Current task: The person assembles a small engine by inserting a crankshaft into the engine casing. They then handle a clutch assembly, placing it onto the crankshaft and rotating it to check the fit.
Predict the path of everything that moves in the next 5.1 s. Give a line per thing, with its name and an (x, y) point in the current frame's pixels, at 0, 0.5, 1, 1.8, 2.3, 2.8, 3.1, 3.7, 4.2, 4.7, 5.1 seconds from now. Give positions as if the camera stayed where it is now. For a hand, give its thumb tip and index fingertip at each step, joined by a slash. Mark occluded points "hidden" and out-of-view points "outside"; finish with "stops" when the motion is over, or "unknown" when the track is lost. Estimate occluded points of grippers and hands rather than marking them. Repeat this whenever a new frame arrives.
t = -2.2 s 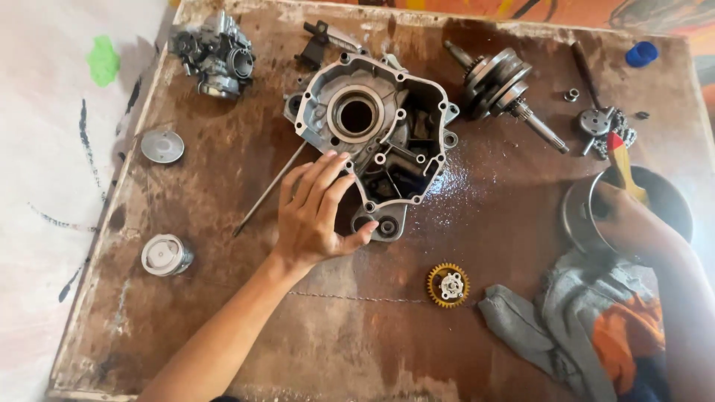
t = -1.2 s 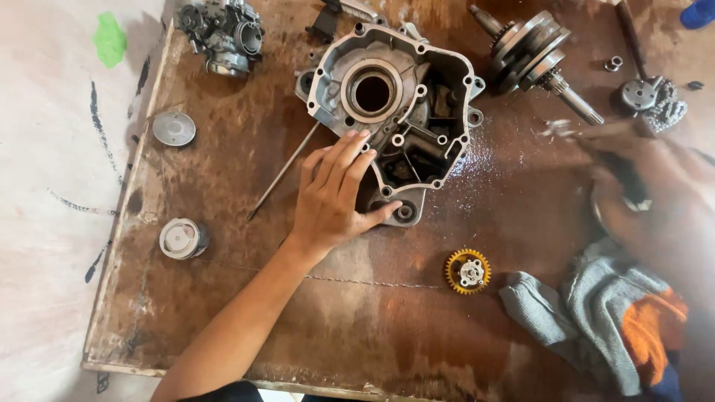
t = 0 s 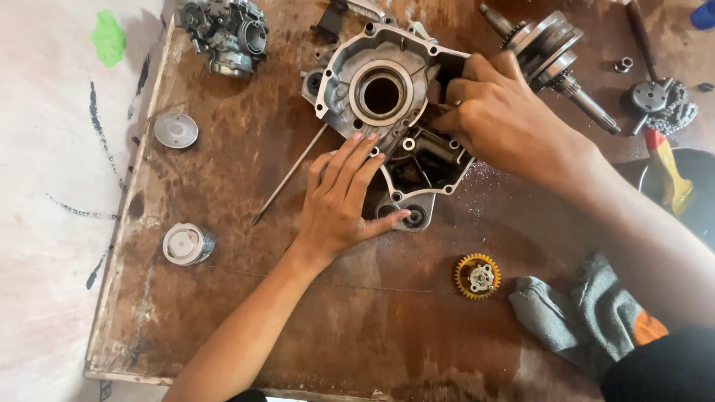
folded brown sandpaper: (442, 107) (448, 88) (438, 99) (448, 107) (439, 99) (441, 107) (441, 110) (438, 109) (445, 113) stops
left hand: (410, 216)/(382, 156) (407, 212)/(381, 155) (407, 212)/(381, 157) (402, 208)/(380, 158) (404, 211)/(380, 159) (403, 209)/(379, 158) (403, 209)/(379, 161) (401, 211)/(385, 163) (398, 216)/(387, 170) stops
right hand: (460, 125)/(439, 123) (457, 123)/(439, 115) (453, 131)/(437, 125) (460, 143)/(442, 131) (458, 138)/(431, 127) (461, 142)/(434, 140) (459, 145)/(432, 138) (459, 144)/(427, 133) (460, 148)/(433, 137) (454, 148)/(425, 138) (451, 156)/(429, 144)

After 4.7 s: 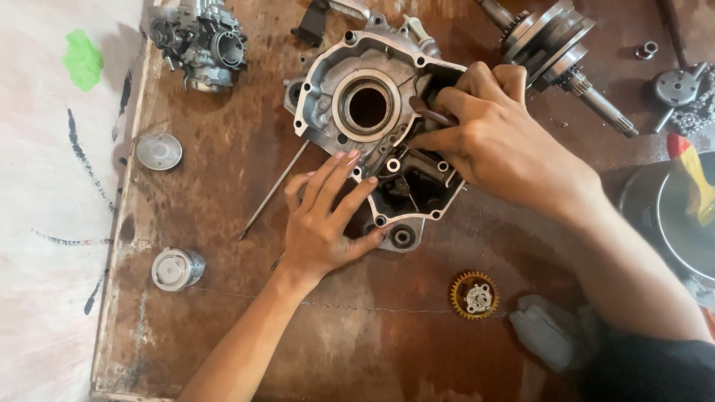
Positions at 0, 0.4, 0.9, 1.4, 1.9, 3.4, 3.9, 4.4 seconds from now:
folded brown sandpaper: (430, 114) (433, 119) (431, 115) (435, 121) (442, 123) hidden hidden hidden
left hand: (390, 226)/(372, 180) (390, 230)/(373, 183) (390, 230)/(373, 183) (390, 228)/(373, 184) (389, 230)/(372, 185) (390, 230)/(371, 185) (393, 235)/(368, 180) (439, 239)/(405, 150)
right hand: (448, 154)/(415, 143) (444, 163)/(419, 151) (439, 158)/(415, 145) (458, 163)/(424, 153) (458, 164)/(432, 150) (568, 42)/(546, 14) unknown

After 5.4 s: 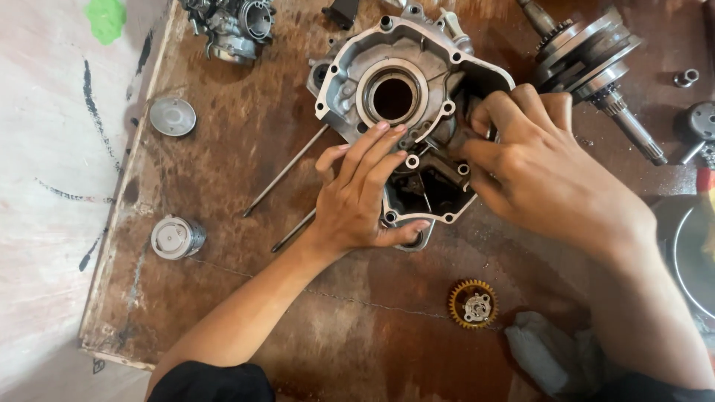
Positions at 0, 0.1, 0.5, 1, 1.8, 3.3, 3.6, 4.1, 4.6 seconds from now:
folded brown sandpaper: (466, 135) (450, 136) (498, 98) (454, 96) (452, 119) (585, 102) (479, 125) hidden hidden
left hand: (428, 224)/(400, 152) (429, 223)/(402, 153) (427, 226)/(398, 161) (429, 223)/(410, 154) (430, 218)/(412, 151) (426, 219)/(410, 151) (428, 217)/(413, 149) stops
right hand: (468, 169)/(466, 152) (466, 168)/(463, 148) (512, 147)/(501, 127) (457, 129)/(435, 113) (446, 158)/(462, 137) (564, 116)/(561, 94) (481, 164)/(485, 155) (499, 186)/(497, 158) (469, 190)/(525, 191)

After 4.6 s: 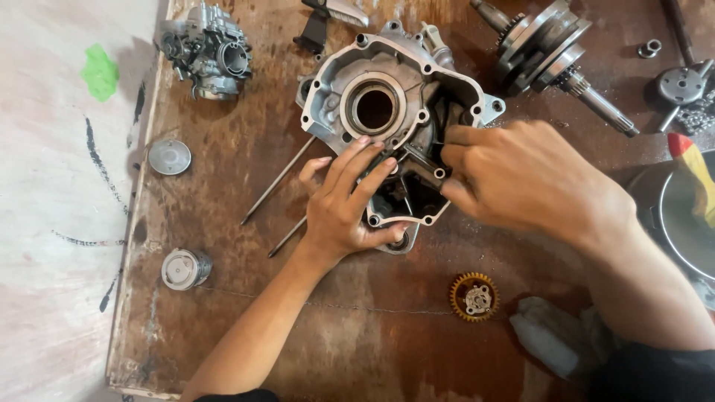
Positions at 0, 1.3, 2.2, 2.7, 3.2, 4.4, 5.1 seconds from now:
folded brown sandpaper: hidden (539, 148) (480, 147) (468, 182) (452, 208) (517, 93) (498, 108)
left hand: (415, 228)/(391, 160) (412, 236)/(392, 164) (411, 240)/(392, 168) (407, 243)/(391, 168) (406, 243)/(387, 169) (409, 236)/(374, 167) (408, 235)/(376, 166)
right hand: (446, 188)/(500, 181) (504, 167)/(506, 143) (503, 177)/(469, 145) (492, 188)/(460, 180) (479, 212)/(453, 194) (520, 134)/(503, 91) (512, 145)/(499, 93)

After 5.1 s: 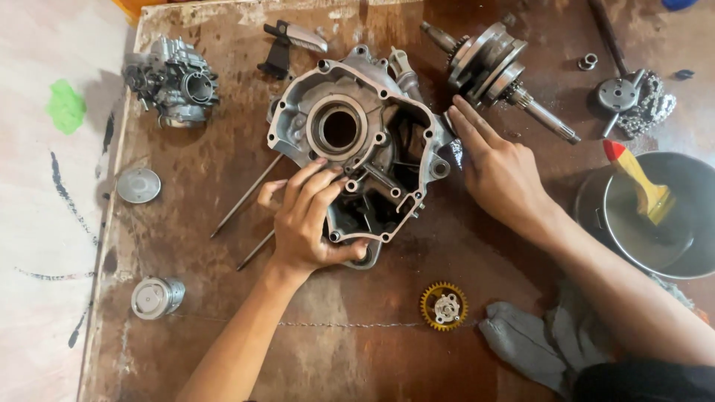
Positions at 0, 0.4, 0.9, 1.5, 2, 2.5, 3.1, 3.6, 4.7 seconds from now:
aluminium engine casing: (355, 159) (355, 157) (308, 118) (291, 98) (287, 138) stops
steel crankshaft: (487, 67) (487, 67) (487, 67) (490, 66) (448, 100) (424, 184) (430, 192) (419, 188) (442, 193)
folded brown sandpaper: (452, 125) (603, 101) (711, 186) (505, 89) (427, 154) (451, 268) (637, 219) (635, 204) (453, 182)
left hand: (375, 247)/(342, 183) (371, 235)/(343, 176) (361, 190)/(299, 92) (352, 145)/(307, 81) (389, 171)/(381, 150) (473, 207)/(421, 145) (437, 212)/(432, 149) (399, 210)/(444, 162) (453, 228)/(416, 142)
right hand: (469, 158)/(452, 111) (626, 124)/(624, 96) (714, 193)/outside (537, 111)/(544, 94) (444, 188)/(457, 178) (465, 289)/(491, 268) (642, 245)/(631, 222) (653, 227)/(651, 207) (474, 207)/(447, 173)

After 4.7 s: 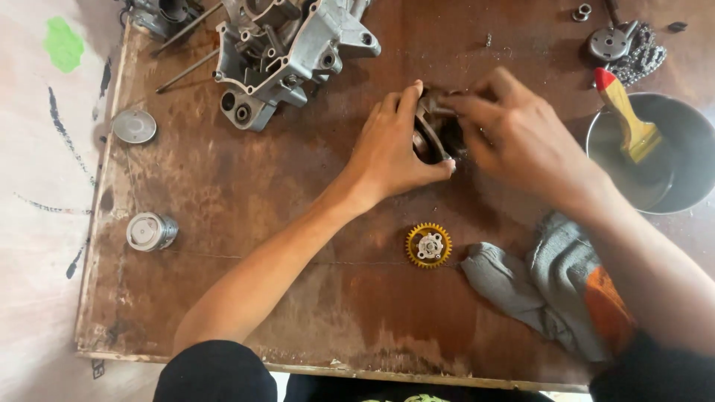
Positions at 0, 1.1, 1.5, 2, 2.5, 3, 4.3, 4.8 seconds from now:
steel crankshaft: (436, 128) (441, 122) (443, 124) (432, 101) (432, 100) (425, 98) (432, 97) (431, 101)
folded brown sandpaper: (445, 106) (635, 154) (613, 146) (591, 115) (556, 66) (428, 95) stops
yellow paintbrush with red tip: (628, 116) (628, 116) (628, 116) (639, 107) (641, 111) stops
left hand: (446, 166)/(412, 83) (457, 174)/(414, 85) (444, 174)/(427, 96) (435, 150)/(413, 74) (436, 149)/(413, 71) (430, 145)/(409, 55) (436, 149)/(405, 57) (440, 152)/(409, 66)
right hand: (464, 131)/(439, 96) (617, 172)/(637, 171) (626, 161)/(619, 146) (678, 140)/(676, 127) (580, 117)/(556, 73) (453, 122)/(434, 83) (445, 128)/(440, 77) (445, 118)/(437, 73)

